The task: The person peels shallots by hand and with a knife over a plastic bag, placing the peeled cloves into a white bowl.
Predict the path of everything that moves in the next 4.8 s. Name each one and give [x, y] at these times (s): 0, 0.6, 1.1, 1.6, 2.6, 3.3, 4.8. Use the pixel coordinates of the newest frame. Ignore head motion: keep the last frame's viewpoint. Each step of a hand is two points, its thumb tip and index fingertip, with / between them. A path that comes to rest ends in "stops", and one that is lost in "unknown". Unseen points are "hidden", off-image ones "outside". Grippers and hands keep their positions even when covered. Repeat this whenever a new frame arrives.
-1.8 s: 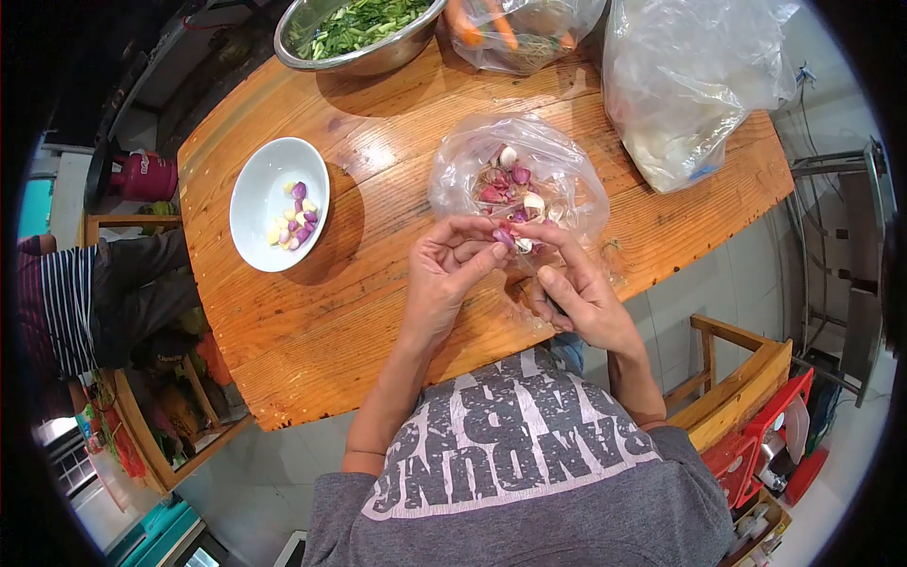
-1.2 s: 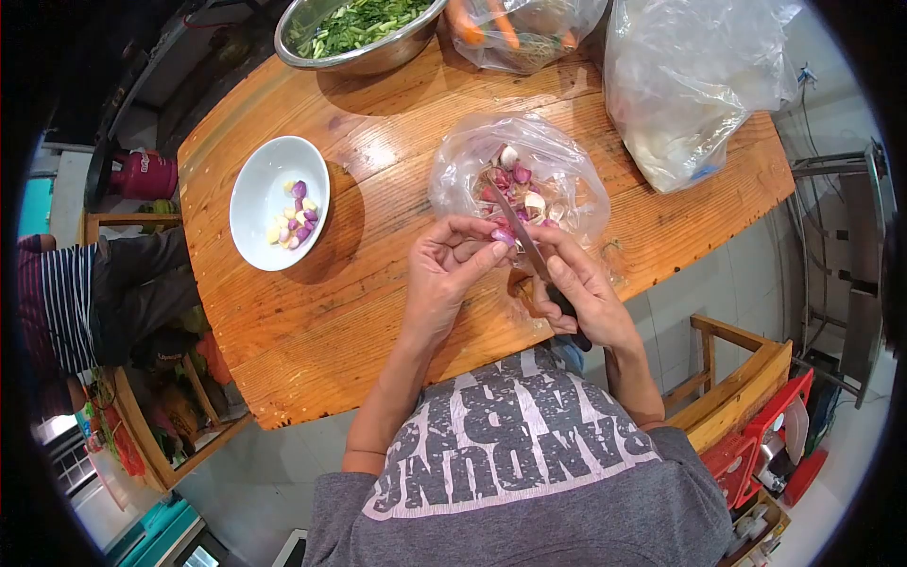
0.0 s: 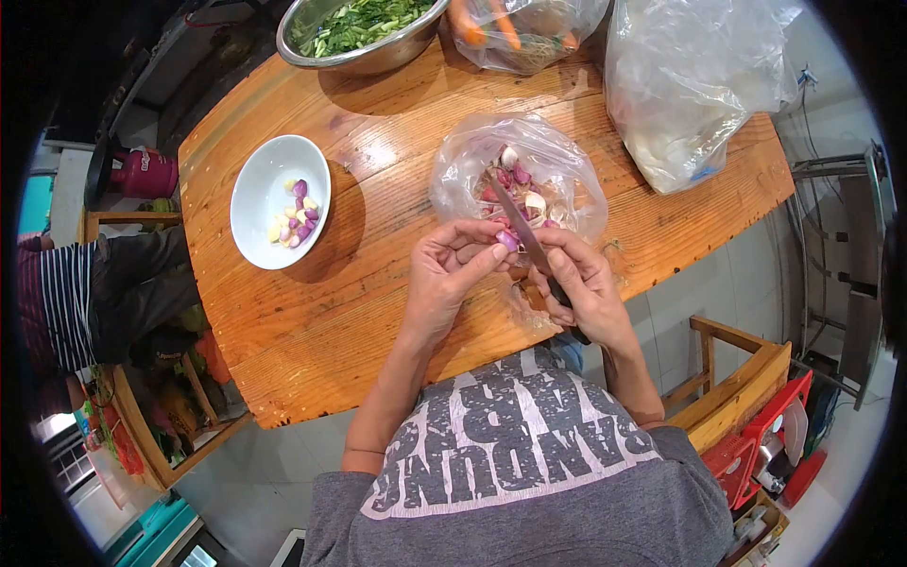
right hand: [556, 253]/[529, 238] [569, 243]/[538, 232] [550, 264]/[528, 230] [551, 259]/[524, 236] [557, 262]/[527, 235] [533, 273]/[520, 237] unknown

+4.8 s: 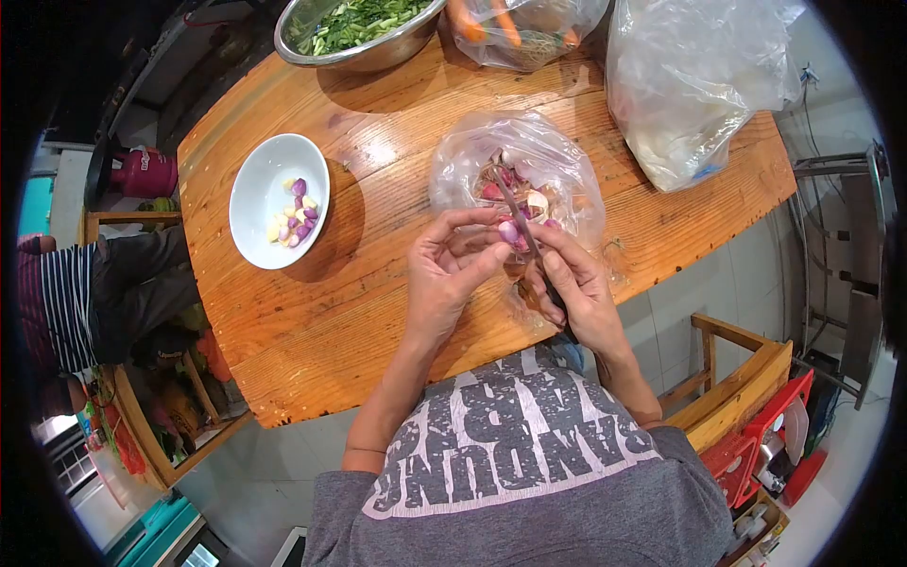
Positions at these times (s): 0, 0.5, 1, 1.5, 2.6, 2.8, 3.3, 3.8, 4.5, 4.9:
black-handled kitchen knife: hidden [539, 252] [540, 250] [574, 256] [607, 197] [602, 203] [613, 206] [575, 250] [532, 267] [534, 268]
left hand: [503, 249]/[494, 215] [501, 253]/[492, 218] [502, 250]/[500, 215] [351, 232]/[344, 219] [538, 180]/[551, 161] [545, 163]/[552, 150] [482, 218]/[471, 152] [517, 248]/[517, 220] [503, 246]/[493, 240] [509, 249]/[499, 243]

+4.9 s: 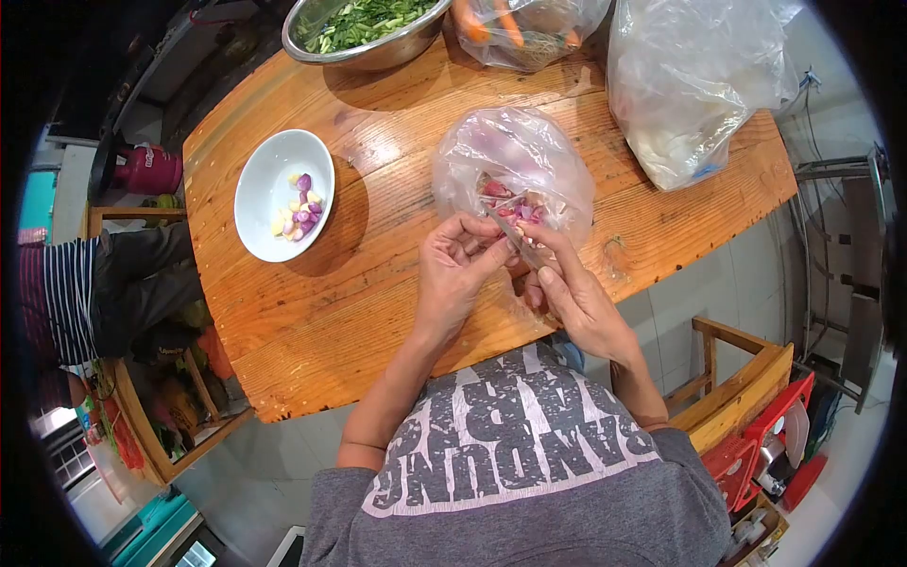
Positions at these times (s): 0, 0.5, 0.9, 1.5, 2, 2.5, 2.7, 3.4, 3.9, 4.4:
black-handled kitchen knife: [533, 261] [534, 260] [535, 259] [549, 252] [547, 253] [549, 264] [546, 263] [532, 265] stops
small purple shallot: [510, 235] [512, 244] [522, 250] [521, 237] [519, 243] [505, 241] [504, 236] [512, 245] [520, 247] [512, 245]
left hand: [508, 242]/[498, 236] [511, 245]/[503, 240] [520, 254]/[512, 244] [509, 236]/[514, 226] [517, 251]/[509, 226] [509, 252]/[505, 226] [507, 246]/[496, 228] [513, 256]/[506, 241] [520, 257]/[515, 238] [514, 257]/[511, 230]
right hand: [542, 271]/[526, 230] [538, 271]/[528, 237] [540, 265]/[534, 247] [565, 241]/[541, 244] [560, 248]/[542, 243] [554, 251]/[540, 224] [548, 267]/[528, 233] [538, 271]/[526, 249] [551, 260]/[539, 251] [548, 255]/[532, 253]

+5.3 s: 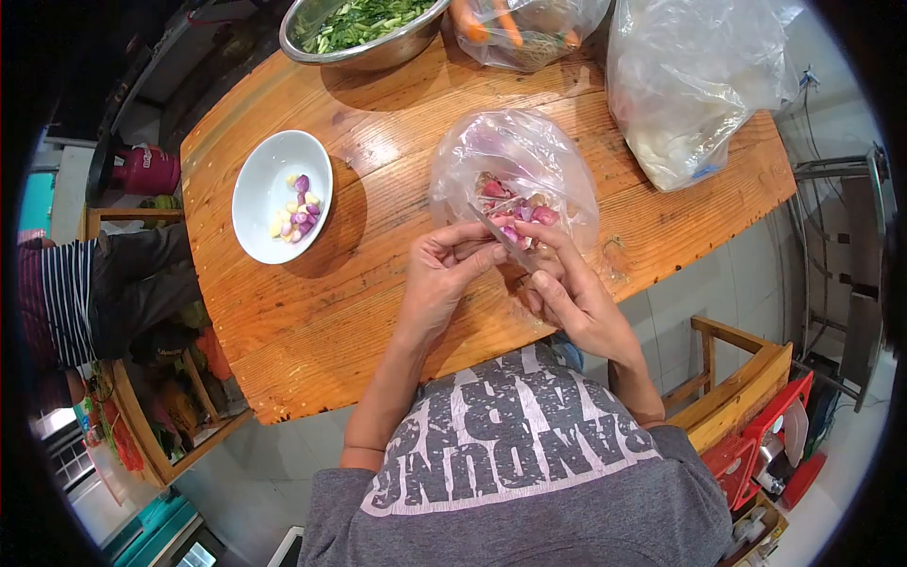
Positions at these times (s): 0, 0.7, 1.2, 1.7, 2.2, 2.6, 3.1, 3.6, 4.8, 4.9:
black-handled kitchen knife: [529, 265] [532, 265] [534, 271] [534, 268] [538, 266] [536, 264] [537, 270] [549, 256] [572, 189] [572, 185]
left hand: [501, 252]/[505, 225] [499, 250]/[499, 226] [495, 249]/[491, 231] [493, 247]/[491, 230] [489, 243]/[498, 225] [488, 242]/[494, 222] [492, 243]/[491, 231] [482, 252]/[482, 226] [501, 190]/[494, 169] [508, 185]/[500, 162]
right hand: [538, 276]/[520, 231] [540, 267]/[515, 233] [547, 268]/[516, 232] [542, 265]/[512, 230] [549, 261]/[516, 229] [549, 261]/[517, 230] [546, 267]/[516, 233] [561, 258]/[531, 221] [557, 219]/[557, 172] [557, 214]/[555, 169]

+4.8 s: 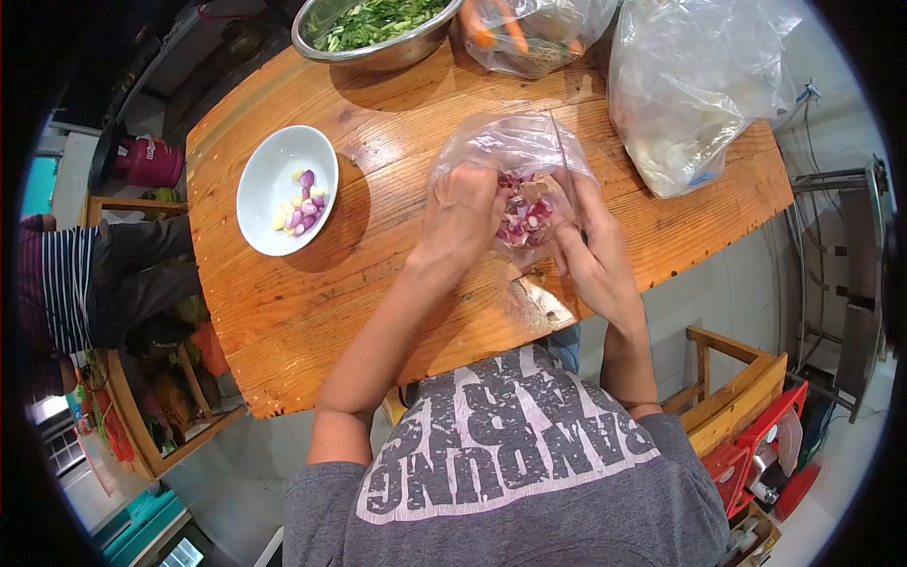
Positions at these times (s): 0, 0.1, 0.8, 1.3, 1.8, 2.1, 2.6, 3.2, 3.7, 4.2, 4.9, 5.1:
black-handled kitchen knife: [572, 191] [573, 187] [559, 251] [573, 222] [551, 197] [552, 198] [550, 189] [536, 177] [540, 148] [535, 163] [570, 165] [557, 192]
clear plastic bag of shallots and peels: [516, 186] [517, 184] [514, 185] [514, 185] [516, 176] [515, 175] [516, 174] [511, 165] [510, 158] [510, 163] [510, 166] [519, 172]
left hand: [503, 192]/[496, 171] [510, 187]/[503, 164] [492, 234]/[489, 214] [489, 209]/[495, 179] [497, 198]/[489, 118] [496, 191]/[494, 116] [495, 186]/[517, 150] [490, 172]/[478, 133] [490, 157]/[477, 114] [493, 163]/[492, 142] [487, 158]/[500, 122] [487, 183]/[501, 149]
right hand: [557, 220]/[558, 175] [557, 215]/[557, 172] [578, 258]/[543, 206] [552, 233]/[579, 163] [554, 217]/[594, 132] [556, 216]/[601, 135] [552, 209]/[599, 128] [541, 191]/[576, 111] [530, 173]/[545, 146] [534, 184]/[535, 151] [561, 187]/[560, 137] [558, 209]/[559, 159]

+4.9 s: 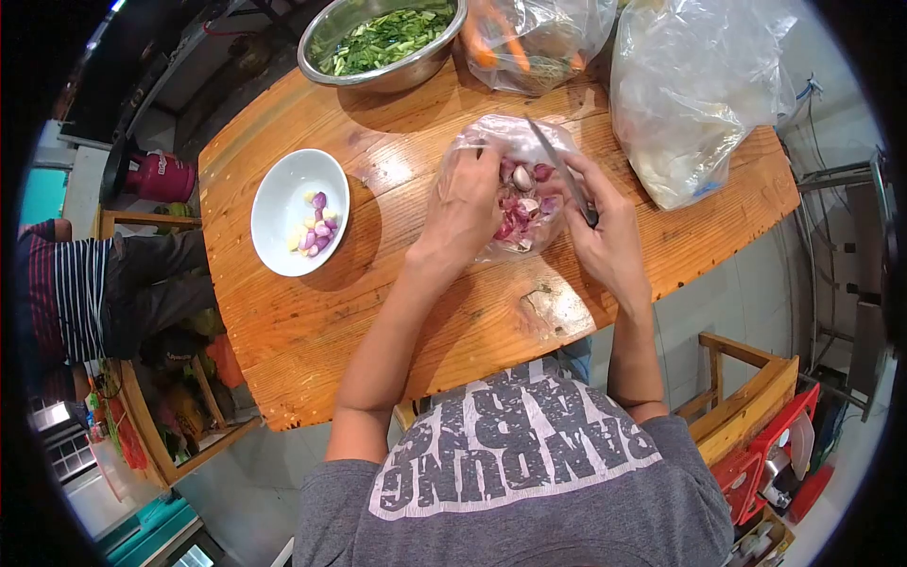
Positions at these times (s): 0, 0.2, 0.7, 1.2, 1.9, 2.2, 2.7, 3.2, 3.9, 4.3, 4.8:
black-handled kitchen knife: [571, 184] [560, 210] [580, 199] [565, 210] [533, 245] [520, 249] [519, 256] [520, 252] [544, 242] [549, 242] [516, 255]
small purple shallot: hidden hidden hidden hidden [504, 231] [505, 237] [506, 246] [515, 249] [519, 236] [503, 231] [499, 241]
left hand: [491, 179]/[502, 144] [492, 203]/[505, 169] [497, 187]/[505, 176] [504, 215]/[507, 194] [505, 236]/[503, 216] [508, 243]/[501, 223] [506, 248]/[498, 240] [513, 257]/[503, 248] [511, 249]/[514, 224] [501, 240]/[498, 222] [497, 242]/[486, 227]
right hand: [563, 206]/[561, 157] [561, 227]/[561, 178] [568, 215]/[574, 161] [557, 228]/[564, 173] [540, 253]/[537, 223] [527, 255]/[527, 218] [522, 266]/[522, 242] [523, 260]/[525, 255] [559, 229]/[537, 234] [554, 235]/[536, 212] [524, 263]/[515, 230]

